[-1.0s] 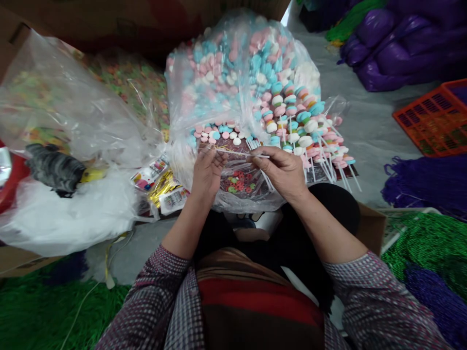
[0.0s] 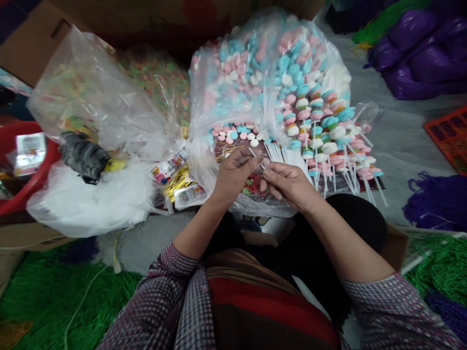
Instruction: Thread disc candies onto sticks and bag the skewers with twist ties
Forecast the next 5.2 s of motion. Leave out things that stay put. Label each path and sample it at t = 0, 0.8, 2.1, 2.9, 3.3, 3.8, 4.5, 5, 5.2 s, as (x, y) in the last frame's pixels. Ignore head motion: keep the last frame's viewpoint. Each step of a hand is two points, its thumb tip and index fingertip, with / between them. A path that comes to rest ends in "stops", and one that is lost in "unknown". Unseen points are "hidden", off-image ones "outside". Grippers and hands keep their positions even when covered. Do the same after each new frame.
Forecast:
white candy skewer stick: (264, 168) (286, 149) (291, 154) (257, 166) (263, 165) (271, 171) (285, 157) (293, 156) (293, 156)
blue and white disc candy pair: hidden hidden (271, 160) (246, 146) (251, 146) (263, 157) (283, 149) (292, 146) (293, 145)
left hand: (264, 156)/(258, 157) (233, 137)/(233, 136) (270, 156)/(266, 160) (246, 145)/(245, 141) (250, 147)/(250, 142) (260, 159)/(264, 151) (266, 152)/(269, 156) (269, 145)/(273, 148) (275, 148)/(277, 145)
right hand: (260, 172)/(257, 176) (279, 148)/(277, 155) (270, 155)/(279, 161) (259, 175)/(251, 181) (263, 173)/(254, 176) (263, 166)/(267, 179) (278, 155)/(276, 164) (283, 158)/(283, 161) (285, 158)/(285, 160)

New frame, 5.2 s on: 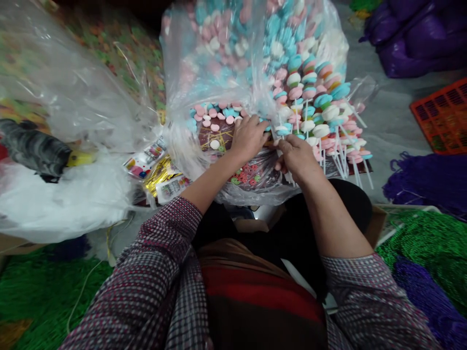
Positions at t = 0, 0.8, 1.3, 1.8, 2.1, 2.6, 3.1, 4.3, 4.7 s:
white candy skewer stick: (283, 141) (283, 140) (276, 145) (256, 153) (250, 154) (253, 154) (254, 153) (271, 138) (262, 144)
blue and white disc candy pair: (283, 129) (283, 129) (273, 134) (252, 148) (247, 149) (250, 149) (251, 149) (270, 130) (259, 137)
left hand: (265, 133)/(267, 130) (248, 146)/(255, 146) (230, 140)/(236, 137) (235, 147)/(237, 146) (233, 131)/(230, 130) (242, 139)/(240, 137) (243, 132)/(247, 138) unknown
right hand: (275, 144)/(275, 146) (277, 142)/(275, 146) (271, 144)/(269, 154) (252, 157)/(258, 170) (251, 159)/(261, 173) (251, 159)/(259, 171) (246, 153)/(258, 171) (267, 136)/(270, 146) (255, 144)/(261, 152)

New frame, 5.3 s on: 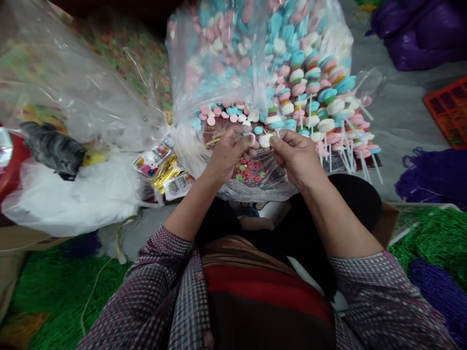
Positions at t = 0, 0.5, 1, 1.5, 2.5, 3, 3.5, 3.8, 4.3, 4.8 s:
white candy skewer stick: (279, 135) (277, 135) (277, 137) (254, 148) (256, 151) (255, 149) (284, 120) (287, 117) (265, 137) (255, 142)
blue and white disc candy pair: (276, 123) (273, 124) (273, 125) (252, 145) (254, 149) (254, 147) (283, 114) (286, 112) (263, 135) (254, 142)
white disc candy: (265, 141) (264, 142) (259, 144) (229, 124) (242, 133) (247, 137) (275, 99) (279, 96) (250, 125) (242, 132)
left hand: (257, 134)/(254, 135) (261, 139)/(262, 136) (261, 141)/(264, 142) (231, 122)/(236, 120) (243, 136)/(245, 123) (244, 142)/(252, 128) (226, 126)/(229, 111) (227, 144)/(225, 149) (221, 135)/(220, 135) (236, 125)/(228, 127)
right hand: (265, 136)/(267, 145) (265, 136)/(266, 143) (258, 139)/(266, 144) (253, 152)/(255, 165) (257, 156)/(269, 170) (251, 148)/(262, 165) (276, 128)/(269, 138) (282, 125)/(275, 135) (266, 142)/(264, 151) (262, 151)/(263, 163)

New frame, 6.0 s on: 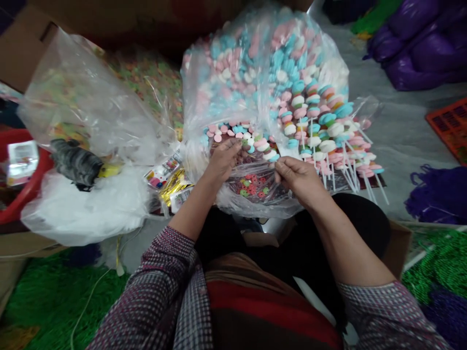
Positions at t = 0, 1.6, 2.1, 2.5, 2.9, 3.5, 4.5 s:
white candy skewer stick: (270, 154) (263, 161) (292, 139) (297, 137) (296, 136) (294, 138) (264, 158)
blue and white disc candy pair: (272, 156) (263, 162) (292, 144) (297, 141) (297, 140) (294, 141) (267, 162)
white disc candy: (260, 145) (256, 152) (291, 126) (297, 123) (296, 122) (291, 126) (256, 151)
blue disc candy: (262, 148) (262, 148) (262, 148) (262, 148) (263, 148) (278, 155) (245, 137)
left hand: (244, 138)/(240, 144) (237, 133)/(253, 136) (249, 147)/(249, 149) (248, 146)/(252, 144) (259, 149)/(260, 146) (267, 152)/(272, 148) (240, 136)/(248, 133)
right hand: (271, 160)/(274, 174) (261, 165)/(265, 175) (284, 152)/(285, 155) (290, 148)/(289, 154) (290, 146)/(292, 156) (281, 150)/(285, 157) (268, 164)/(274, 182)

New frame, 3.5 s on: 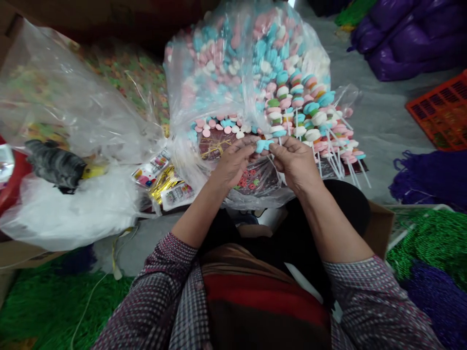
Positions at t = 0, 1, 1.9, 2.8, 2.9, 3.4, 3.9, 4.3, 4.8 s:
white candy skewer stick: (278, 128) (251, 150) (248, 151) (237, 153) (249, 140) hidden hidden hidden hidden
blue and white disc candy pair: (279, 131) (254, 153) (252, 155) (239, 155) (251, 142) hidden hidden hidden hidden
white disc candy: (275, 117) (243, 143) (241, 145) (231, 145) (240, 134) hidden hidden hidden hidden
blue disc candy: (263, 146) (233, 131) (230, 133) (222, 135) (229, 124) hidden hidden hidden hidden
left hand: (255, 145)/(260, 141) (227, 130)/(235, 127) (228, 133)/(230, 121) (222, 134)/(220, 125) (223, 137)/(217, 119) (236, 141)/(239, 135) (239, 149)/(246, 143) (243, 150)/(248, 144) (250, 148)/(255, 146)
right hand: (267, 140)/(271, 148) (255, 155)/(262, 173) (253, 158)/(262, 174) (249, 166)/(251, 177) (264, 152)/(265, 167) (315, 103)/(316, 101) (264, 150)/(265, 151) (260, 157)/(260, 157) (251, 160)/(256, 165)

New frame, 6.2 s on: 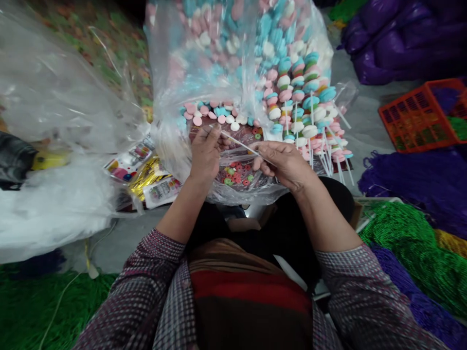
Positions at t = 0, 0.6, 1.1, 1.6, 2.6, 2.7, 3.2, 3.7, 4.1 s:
white plastic stick: (242, 145) (246, 150) (375, 85) (322, 118) (280, 131) (279, 131) (273, 136) (271, 134) (284, 143)
white disc candy pair: (233, 122) (233, 122) (233, 122) (233, 122) (231, 121) (228, 121) (219, 117) (237, 117) (261, 136)
left hand: (215, 121)/(221, 129) (219, 120)/(218, 130) (231, 133)/(235, 133) (247, 144)/(248, 147) (231, 126)/(233, 127) (225, 128)/(227, 131) (217, 113)/(217, 113) (235, 118)/(234, 112) (258, 137)/(258, 130)
right hand: (256, 146)/(250, 151) (256, 152)/(249, 147) (353, 91)/(343, 99) (323, 104)/(305, 110) (273, 128)/(268, 136) (271, 130)/(267, 138) (264, 132)/(261, 141) (264, 131)/(262, 139) (261, 137)/(265, 146)

